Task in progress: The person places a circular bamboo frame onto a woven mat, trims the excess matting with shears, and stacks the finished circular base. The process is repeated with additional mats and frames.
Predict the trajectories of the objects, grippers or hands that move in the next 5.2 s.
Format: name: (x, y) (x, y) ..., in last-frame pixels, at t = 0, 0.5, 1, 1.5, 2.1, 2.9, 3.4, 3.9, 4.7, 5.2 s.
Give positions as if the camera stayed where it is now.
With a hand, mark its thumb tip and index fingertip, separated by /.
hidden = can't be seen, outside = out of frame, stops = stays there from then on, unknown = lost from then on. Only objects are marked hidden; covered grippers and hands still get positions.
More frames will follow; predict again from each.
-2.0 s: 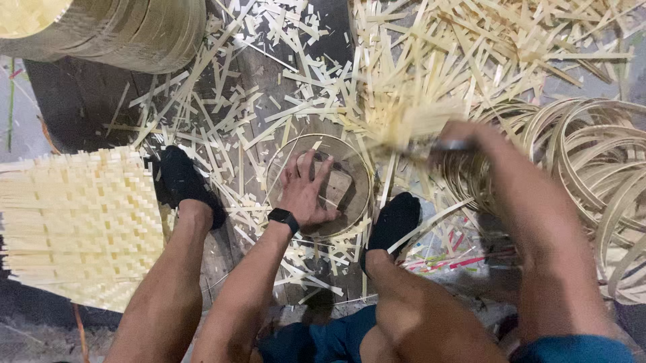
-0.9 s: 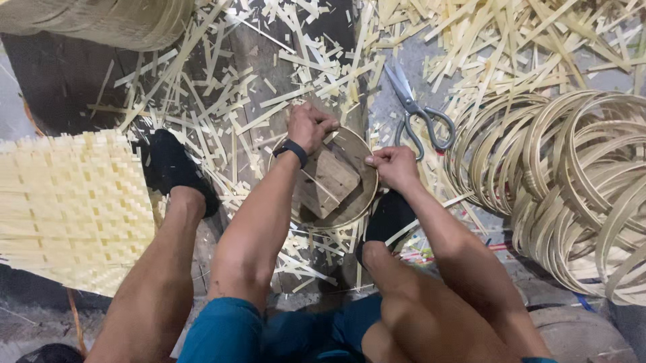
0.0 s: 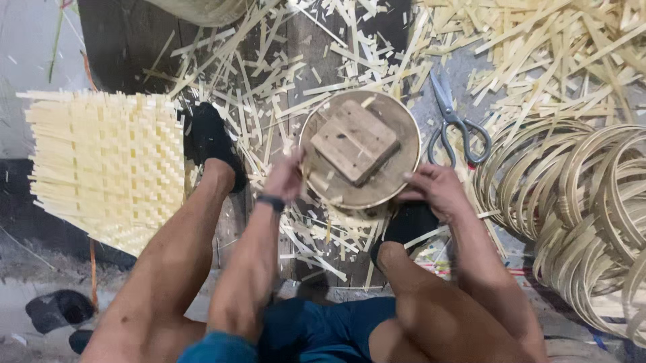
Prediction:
round wooden mold: (359, 147) (354, 133) (343, 138) (380, 149) (373, 151) (351, 147) (337, 145) stops
round woven bamboo tray: (359, 149) (353, 132) (337, 137) (337, 128) (298, 128) (332, 128) outside outside hidden hidden
woven bamboo mat: (109, 161) (109, 161) (109, 161) (109, 161) (109, 161) (109, 161) (109, 161) (109, 161) (111, 164) (95, 161)
left hand: (306, 152)/(311, 157) (326, 174)/(322, 176) (310, 171)/(301, 155) (300, 142)/(301, 125) (218, 96)/(236, 95) (387, 165)/(385, 143) (185, 14)/outside outside (194, 166)/(142, 147) (136, 162)/(134, 165)
right hand: (408, 173)/(406, 177) (396, 162)/(392, 169) (365, 162)/(410, 115) (412, 147)/(386, 135) (413, 157)/(387, 156) (394, 188)/(397, 190) (395, 189)/(398, 191) (394, 189)/(396, 189) (400, 186)/(403, 185) (408, 180)/(410, 179)

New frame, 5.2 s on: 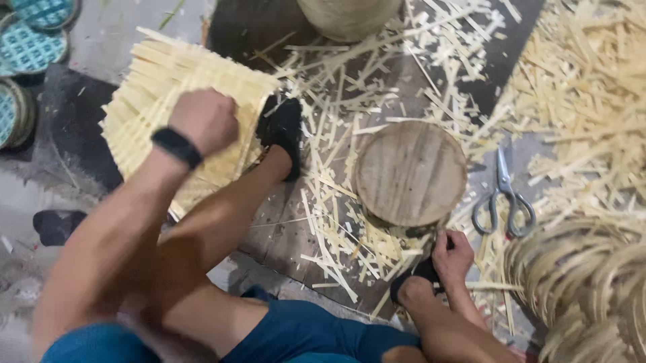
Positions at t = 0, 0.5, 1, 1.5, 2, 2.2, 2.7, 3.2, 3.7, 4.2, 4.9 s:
woven bamboo mat: (187, 116) (403, 158) (403, 150) (421, 151) stops
thin bamboo hoop: hidden hidden hidden outside outside (540, 240) (474, 232) (449, 270) (447, 224) (423, 177) (428, 168)
left hand: (227, 129)/(223, 132) (385, 229)/(383, 222) (345, 157)/(341, 155) (333, 142)/(318, 130) (428, 167)/(431, 151) (417, 134)/(453, 149) (369, 143)/(378, 162) (388, 172)/(372, 193) (368, 146)/(369, 168) (366, 158)/(366, 146) (372, 154)/(370, 145)
right hand: (442, 230)/(443, 230) (443, 201)/(448, 194) (450, 195)/(461, 187) outside outside outside outside/(595, 234) (566, 221)/(584, 261) (584, 210)/(552, 221) (482, 196)/(491, 187) (486, 184)/(494, 177)

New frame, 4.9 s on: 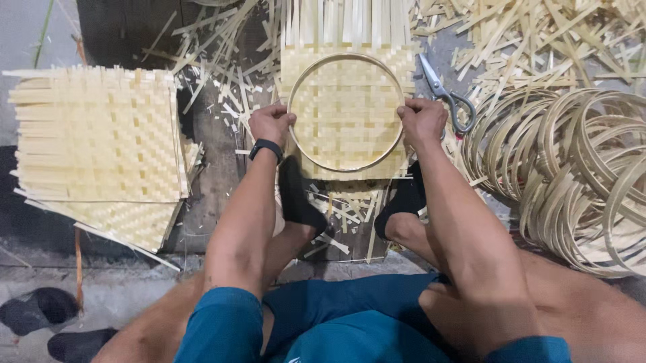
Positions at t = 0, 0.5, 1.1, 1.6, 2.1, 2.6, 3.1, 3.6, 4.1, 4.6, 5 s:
woven bamboo mat: (346, 96) (346, 96) (346, 96) (353, 112) (344, 122) (336, 137) (337, 143) (341, 144) (342, 123) (333, 133) (350, 121)
thin bamboo hoop: (347, 113) (346, 117) (349, 120) (353, 120) (345, 131) (338, 138) (339, 141) (343, 143) (342, 124) (333, 134) (347, 125)
left hand: (291, 117)/(286, 109) (290, 118)/(286, 112) (318, 71)/(313, 58) (338, 55)/(337, 58) (338, 62)/(338, 68) (336, 73)/(327, 81) (320, 73)/(308, 61) (293, 110)/(293, 121) (278, 130)/(268, 131) (277, 118)/(280, 119) (258, 104)/(268, 103)
right hand: (402, 109)/(407, 101) (401, 114)/(404, 109) (329, 164)/(336, 120) (325, 175)/(321, 140) (350, 100)/(353, 85) (378, 74)/(382, 83) (328, 51)/(332, 68) (302, 81)/(329, 90) (481, 100)/(493, 87) (386, 138)/(393, 133) (415, 119)/(421, 113)

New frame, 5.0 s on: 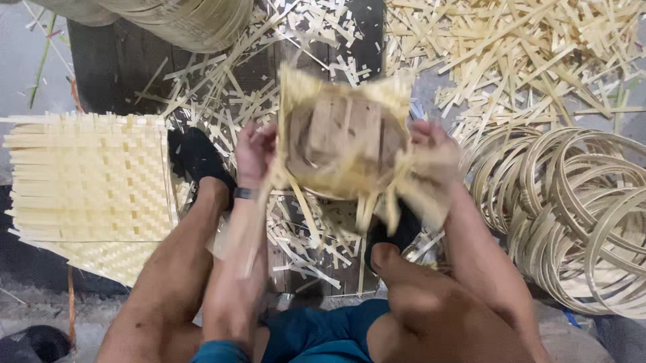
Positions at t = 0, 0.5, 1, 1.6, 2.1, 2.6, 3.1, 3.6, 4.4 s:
metal shears: (418, 111) (418, 111) (418, 111) (426, 129) (423, 156) (414, 142) (411, 138) (400, 132) (407, 137)
round wooden mold: (343, 141) (341, 153) (355, 146) (352, 146) (355, 134) (352, 143) (352, 148) (351, 153) (344, 158)
woven bamboo mat: (345, 141) (341, 155) (355, 149) (352, 149) (355, 136) (351, 145) (351, 150) (351, 154) (344, 159)
thin bamboo hoop: (343, 144) hidden hidden hidden hidden hidden hidden hidden (342, 160)
left hand: (253, 130)/(265, 127) (275, 144)/(277, 143) (273, 118)/(259, 106) (374, 165)/(325, 124) (375, 158)/(326, 124) (372, 155)/(336, 138) (365, 177)/(325, 126) (355, 189)/(336, 126) (371, 175)/(319, 137)
right hand: (408, 140)/(416, 132) (338, 189)/(336, 126) (336, 187)/(332, 129) (425, 162)/(441, 147) (416, 173)/(435, 159) (411, 159)/(436, 146) (416, 156)/(439, 145) (413, 149)/(428, 136) (413, 153)/(433, 138)

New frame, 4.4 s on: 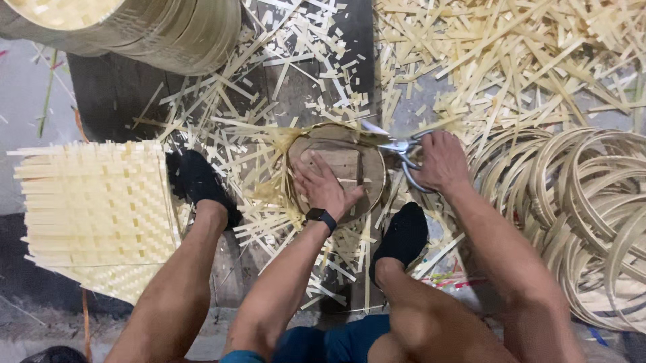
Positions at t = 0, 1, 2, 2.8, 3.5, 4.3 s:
metal shears: (400, 147) (382, 154) (392, 161) (388, 157) (386, 157) (452, 131)
round wooden mold: (336, 171) (337, 186) (334, 190) (333, 185) (330, 191) (339, 194)
woven bamboo mat: (336, 172) (337, 186) (334, 190) (333, 185) (330, 191) (339, 194)
thin bamboo hoop: (336, 172) (337, 186) (334, 190) (333, 185) (330, 191) (339, 193)
bunch of bamboo mat trimmings: hidden (377, 136) (388, 147) (392, 150) (406, 148) hidden
left hand: (364, 188)/(310, 152) (338, 222)/(347, 162) (349, 216)/(313, 162) (367, 197)/(306, 163) (348, 226)/(330, 163) (338, 170)/(317, 139)
right hand: (408, 164)/(428, 146) (396, 160)/(411, 150) (395, 163)/(406, 154) (399, 159)/(405, 148) (406, 158)/(410, 153) (441, 148)/(458, 145)

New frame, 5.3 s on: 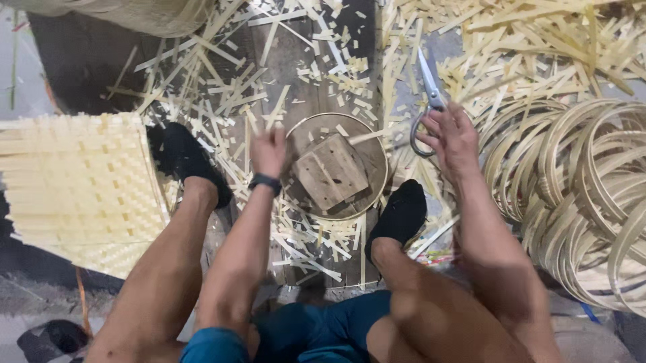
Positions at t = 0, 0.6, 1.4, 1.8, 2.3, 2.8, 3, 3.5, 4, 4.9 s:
round wooden mold: (333, 167) (334, 164) (334, 138) (327, 137) (379, 156) (354, 139) (314, 137) stops
woven bamboo mat: (333, 167) (334, 165) (335, 137) (312, 132) (304, 116) (275, 127) (305, 136) (315, 131) outside outside
thin bamboo hoop: (333, 166) (335, 164) (336, 137) (314, 131) (304, 115) (275, 127) (305, 136) (315, 131) outside outside
left hand: (286, 130)/(284, 130) (280, 154)/(283, 149) (325, 186)/(327, 187) (293, 173)/(285, 161) (261, 140)/(267, 132) (190, 109)/(202, 113) (237, 107)/(244, 105) (380, 158)/(370, 133) (161, 16)/outside outside
right hand: (420, 134)/(421, 126) (387, 170)/(385, 171) (377, 169)/(376, 175) (340, 157)/(368, 116) (429, 151)/(386, 135) (391, 153)/(362, 153) (385, 176)/(376, 177) (380, 187)/(384, 190) (380, 184)/(381, 185) (381, 183)/(381, 184)

